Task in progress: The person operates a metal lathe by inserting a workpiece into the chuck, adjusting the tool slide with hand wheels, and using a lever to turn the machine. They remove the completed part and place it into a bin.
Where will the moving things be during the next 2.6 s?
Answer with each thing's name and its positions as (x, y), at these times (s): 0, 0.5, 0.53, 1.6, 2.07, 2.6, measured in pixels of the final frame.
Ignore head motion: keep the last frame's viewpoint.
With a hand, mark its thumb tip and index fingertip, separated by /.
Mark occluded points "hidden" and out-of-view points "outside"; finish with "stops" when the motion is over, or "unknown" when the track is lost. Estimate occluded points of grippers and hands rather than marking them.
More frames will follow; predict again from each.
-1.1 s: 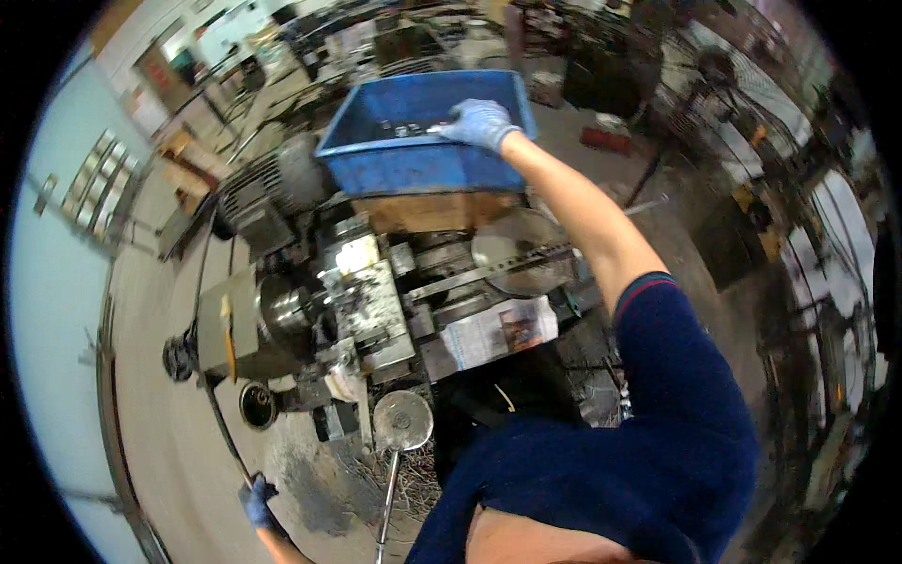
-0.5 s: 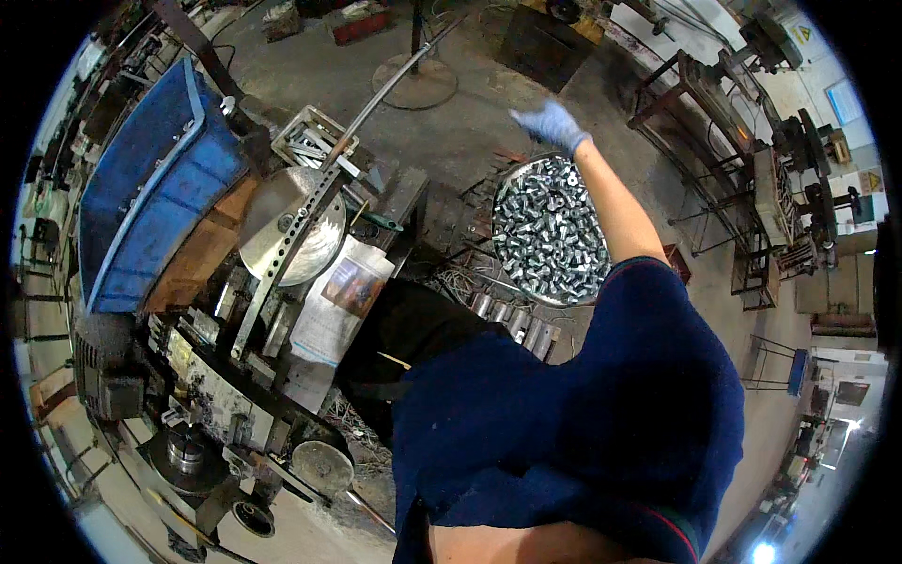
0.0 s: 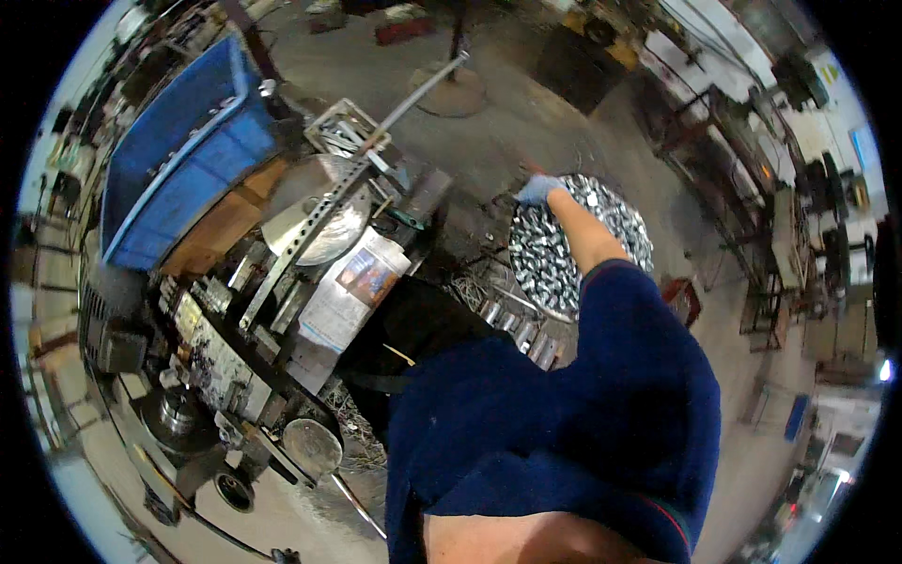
small shiny metal workpiece: hidden (503, 170) (481, 177) (178, 403) (184, 383) hidden
long dark lathe lever: (218, 532) (234, 546) (229, 544) (229, 544) (268, 551) (288, 554)
left hand: (265, 539)/(269, 540) (256, 532)/(244, 532) (242, 526)/(231, 521) (231, 508)/(229, 497) outside (315, 561)/outside
right hand: (520, 198)/(533, 193) (497, 176)/(501, 177) (473, 182)/(475, 179) (218, 424)/(195, 389) (213, 403)/(193, 370) (203, 396)/(187, 376)

